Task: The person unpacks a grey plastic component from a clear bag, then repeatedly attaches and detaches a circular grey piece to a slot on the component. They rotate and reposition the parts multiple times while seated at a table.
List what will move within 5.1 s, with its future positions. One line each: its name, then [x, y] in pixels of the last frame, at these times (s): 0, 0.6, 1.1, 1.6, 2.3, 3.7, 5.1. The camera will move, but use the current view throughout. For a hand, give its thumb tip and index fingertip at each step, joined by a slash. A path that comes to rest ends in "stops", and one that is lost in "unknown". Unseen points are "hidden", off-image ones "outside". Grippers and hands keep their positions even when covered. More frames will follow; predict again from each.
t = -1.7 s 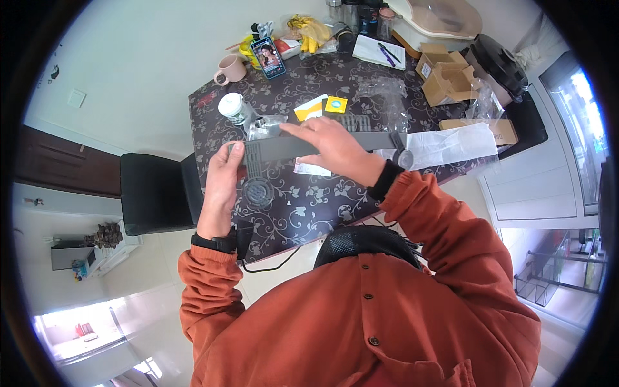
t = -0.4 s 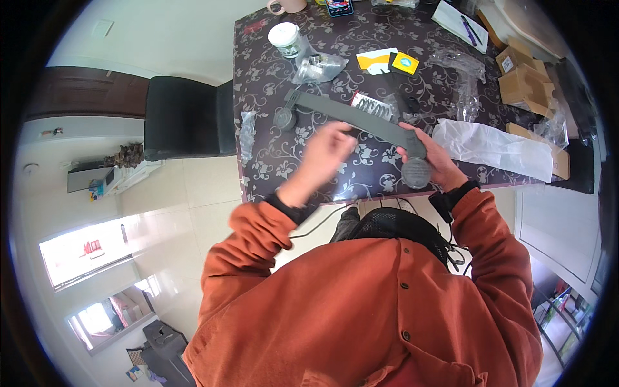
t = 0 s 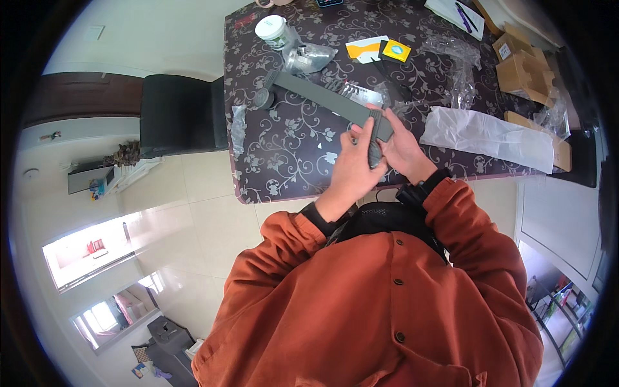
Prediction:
long grey plastic bar with hooks: [329, 100] [326, 94] [321, 92] [323, 87] [323, 87] [307, 105] [319, 86]
circular grey piece with stem: [375, 145] [364, 135] [359, 130] [358, 128] [354, 125] [351, 140] [359, 130]
left hand: [384, 162]/[369, 119] [371, 149]/[366, 113] [363, 144]/[363, 110] [366, 140]/[364, 107] [360, 132]/[358, 105] [356, 146]/[352, 121] [364, 137]/[360, 113]
right hand: [387, 109]/[366, 109] [385, 98]/[363, 98] [382, 96]/[361, 97] [383, 92]/[363, 93] [375, 112]/[369, 112] [372, 119]/[362, 121] [375, 114]/[372, 113]

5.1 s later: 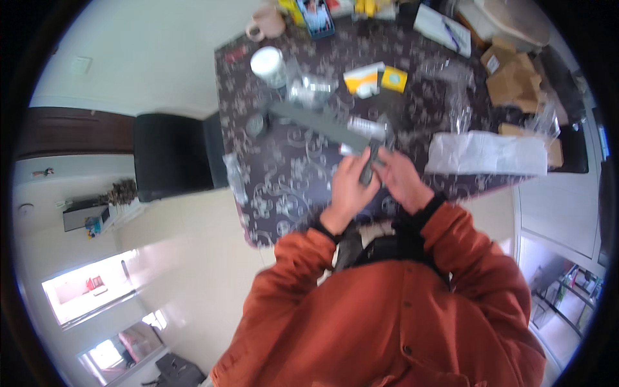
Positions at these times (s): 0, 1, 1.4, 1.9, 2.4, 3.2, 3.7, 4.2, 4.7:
long grey plastic bar with hooks: [324, 125] [339, 158] [338, 162] [340, 167] [341, 158] [340, 165] [338, 160] [345, 156] [343, 158]
circular grey piece with stem: [368, 168] [344, 204] [333, 212] [326, 220] [331, 225] [334, 226] [331, 225] [326, 221] [333, 209]
left hand: [373, 174]/[368, 151] [355, 221]/[353, 180] [343, 230]/[347, 184] [330, 236]/[345, 198] [339, 233]/[346, 201] [340, 232]/[349, 205] [320, 215]/[344, 194] [308, 205]/[337, 190] [304, 189]/[348, 190]
right hand: [381, 149]/[377, 148] [361, 159]/[338, 154] [340, 149]/[324, 168] [342, 160]/[325, 166] [332, 153]/[321, 160] [333, 164]/[323, 170] [341, 177]/[327, 176] [344, 153]/[327, 160] [353, 169]/[338, 159]

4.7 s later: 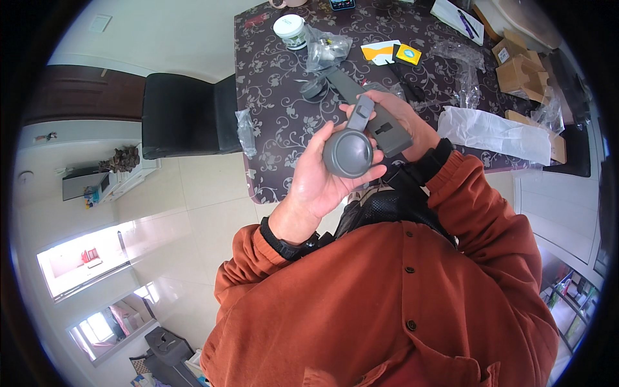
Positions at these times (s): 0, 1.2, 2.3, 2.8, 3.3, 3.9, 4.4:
circular grey piece with stem: [350, 145] [332, 157] [350, 155] [350, 156] [345, 158] [344, 158] [339, 165]
left hand: [324, 123]/[367, 127] [304, 139]/[340, 123] [359, 164]/[366, 138] [358, 164]/[365, 138] [348, 166]/[359, 140] [349, 165]/[359, 139] [346, 174]/[353, 148]
right hand: [371, 112]/[355, 105] [368, 100]/[358, 109] [366, 108]/[348, 109] [355, 104]/[343, 110] [352, 104]/[343, 108] [353, 103]/[341, 108] [345, 112]/[334, 115]

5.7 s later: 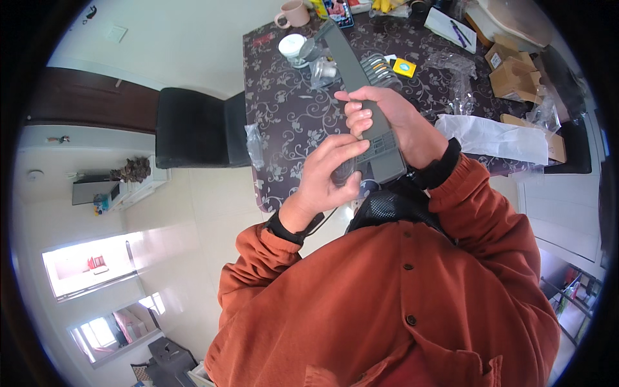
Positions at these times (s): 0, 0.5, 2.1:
long grey plastic bar with hooks: [362, 95] [468, 82] [523, 118]
circular grey piece with stem: [350, 165] [440, 143] [501, 161]
left hand: [354, 174]/[365, 143] [442, 125]/[446, 83] [503, 115]/[536, 119]
right hand: [350, 97]/[336, 99] [458, 100]/[458, 55] [509, 132]/[519, 90]

